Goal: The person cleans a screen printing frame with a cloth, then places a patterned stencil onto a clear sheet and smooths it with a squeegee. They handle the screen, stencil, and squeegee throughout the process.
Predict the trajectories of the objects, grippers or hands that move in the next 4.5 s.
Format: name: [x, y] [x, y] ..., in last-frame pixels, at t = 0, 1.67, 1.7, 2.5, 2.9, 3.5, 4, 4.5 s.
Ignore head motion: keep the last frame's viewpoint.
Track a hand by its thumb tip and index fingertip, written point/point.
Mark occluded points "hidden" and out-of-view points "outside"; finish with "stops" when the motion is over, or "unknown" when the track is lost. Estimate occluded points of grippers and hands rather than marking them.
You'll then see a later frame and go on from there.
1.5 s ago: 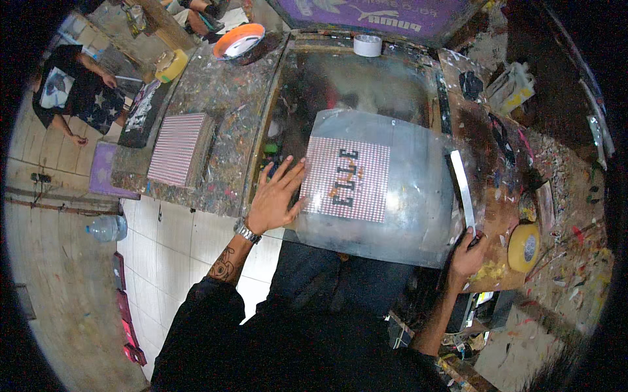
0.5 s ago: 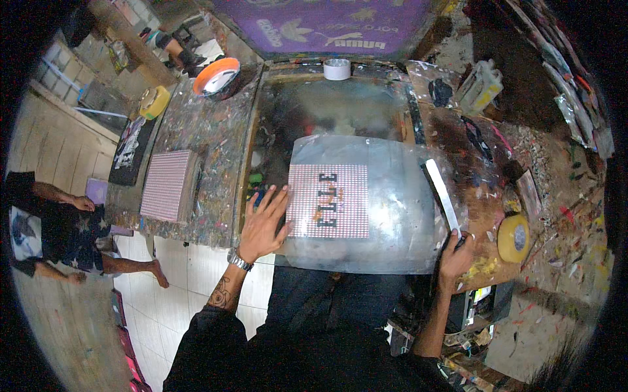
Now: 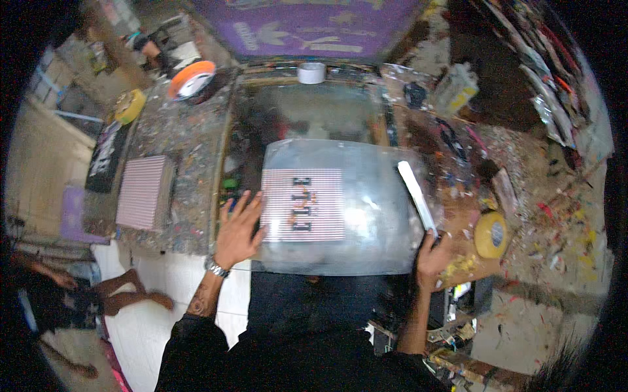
left hand: [266, 231]/[263, 200] [295, 259]/[294, 233] [289, 253]/[289, 227] [274, 236]/[273, 208] [274, 233]/[275, 204] [273, 228]/[273, 201] [264, 216]/[259, 192] unknown

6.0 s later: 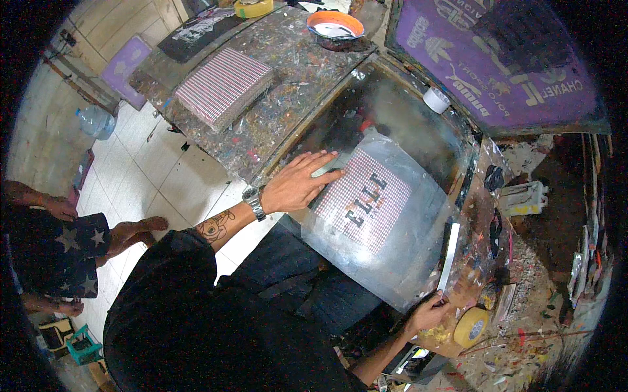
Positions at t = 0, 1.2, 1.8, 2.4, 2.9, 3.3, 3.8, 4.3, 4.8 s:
metal ruler: [449, 262] [448, 261] [448, 261] [409, 232] [375, 221] stops
left hand: [323, 186]/[340, 170] [326, 199]/[342, 177] [325, 198]/[341, 175] [315, 185]/[332, 170] [310, 197]/[329, 186] [304, 193]/[327, 185] [291, 191]/[318, 185] [293, 195]/[316, 189] [292, 192]/[312, 185]
right hand: [440, 292]/[448, 299] [441, 291]/[444, 297] [440, 291]/[443, 297] [425, 264]/[430, 267] [397, 236]/[407, 236] [401, 238]/[409, 234] stops

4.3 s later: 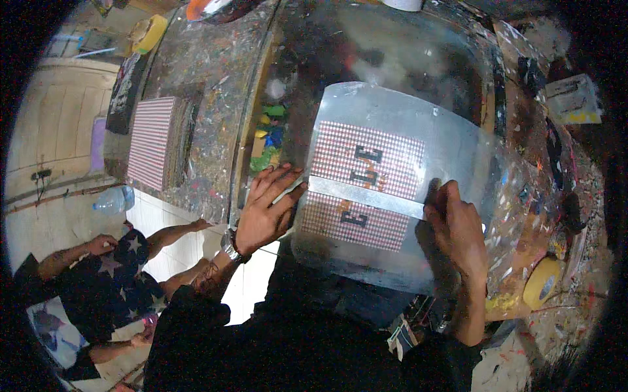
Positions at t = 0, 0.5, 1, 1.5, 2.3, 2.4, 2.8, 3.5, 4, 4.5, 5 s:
metal ruler: [381, 200] [383, 200] [383, 197] [366, 227] [349, 218] [349, 218] [352, 216] [398, 222] [439, 221] [473, 219] [501, 218]
left hand: [282, 206]/[301, 189] [278, 204]/[295, 187] [285, 197]/[300, 179] [337, 145]/[348, 126] [343, 144]/[367, 127] [343, 144]/[367, 127] [342, 143]/[366, 127] [294, 159]/[301, 134] [315, 195]/[322, 160] [316, 204]/[324, 170] [323, 212]/[325, 185]
right hand: [429, 208]/[443, 198] [428, 208]/[439, 195] [432, 203]/[444, 196] [352, 265]/[356, 249] [337, 266]/[321, 269] [334, 269]/[319, 276] [335, 269]/[320, 277] [359, 294]/[361, 278] [497, 258]/[492, 252] [500, 251]/[494, 249] [493, 264]/[484, 262]

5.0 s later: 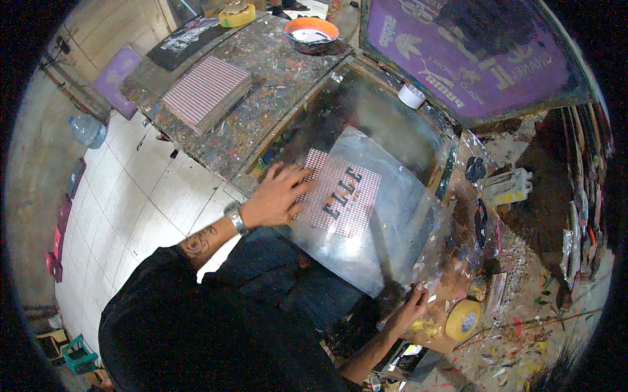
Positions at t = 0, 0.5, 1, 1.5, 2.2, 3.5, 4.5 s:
metal ruler: [430, 251] [378, 222] [348, 213] [345, 216] [423, 251] [437, 249] [429, 253]
red-and-white checkered square: [339, 194] [338, 195] [340, 197] [340, 197] [335, 209] [339, 197] [342, 198]
left hand: [303, 206]/[313, 187] [298, 192]/[315, 171] [288, 190]/[304, 179] [282, 188]/[302, 180] [305, 185]/[317, 173] [302, 193]/[318, 169] [296, 205]/[314, 180]
right hand: [421, 283]/[412, 286] [403, 255]/[405, 264] [377, 227]/[386, 233] [378, 230]/[392, 228] [429, 275]/[428, 281] [426, 285]/[434, 288] [419, 284]/[428, 287]

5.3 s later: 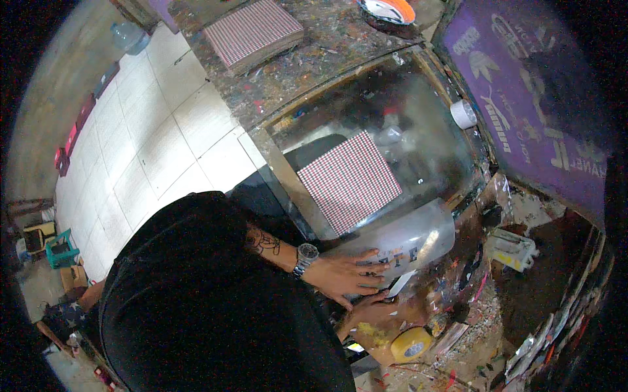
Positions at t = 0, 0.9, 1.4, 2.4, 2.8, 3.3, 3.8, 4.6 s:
metal ruler: [398, 286] [411, 268] [420, 269] [412, 263] [399, 250] [383, 246] [374, 237] [351, 208]
clear plastic sheet printed ELLE: [402, 250] [371, 214] stops
left hand: [350, 312]/[380, 292] [302, 178]/[328, 158] unknown
right hand: [389, 290]/[396, 294] [387, 292]/[397, 299] [400, 303]/[406, 308] [399, 294]/[395, 298] [395, 284]/[395, 290] [395, 260]/[401, 270] [392, 258]/[398, 270] [374, 232]/[383, 241]

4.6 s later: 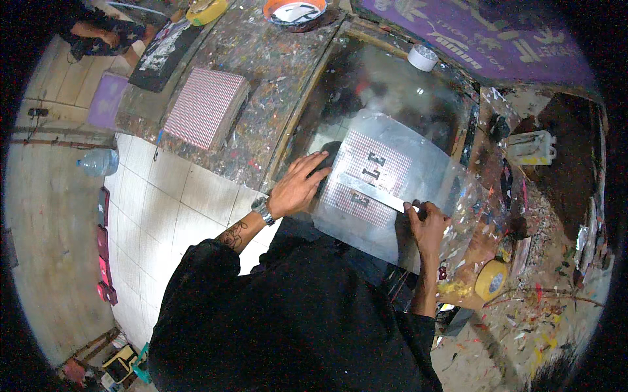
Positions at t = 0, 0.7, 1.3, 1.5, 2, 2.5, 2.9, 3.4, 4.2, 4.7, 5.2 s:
metal ruler: [379, 196] [418, 206] [414, 204] [412, 204] [414, 204] [414, 204] [414, 204] [380, 194] [375, 197] [428, 201] [453, 210]
left hand: [315, 183]/[328, 167] [325, 190]/[336, 172] [324, 195]/[333, 173] [322, 195]/[333, 173] [321, 195]/[334, 172] [323, 195]/[334, 173] [322, 195]/[335, 171] [318, 185]/[332, 173] [316, 184]/[328, 168] [325, 195]/[337, 170] [327, 194]/[336, 169]
right hand: [409, 206]/[420, 207] [443, 219]/[452, 228] [438, 214]/[449, 220] [437, 214]/[447, 220] [438, 213]/[448, 219] [439, 214]/[449, 220] [437, 213]/[448, 220] [408, 203]/[419, 204] [404, 204]/[413, 210] [401, 244]/[408, 236] [416, 243]/[423, 238]

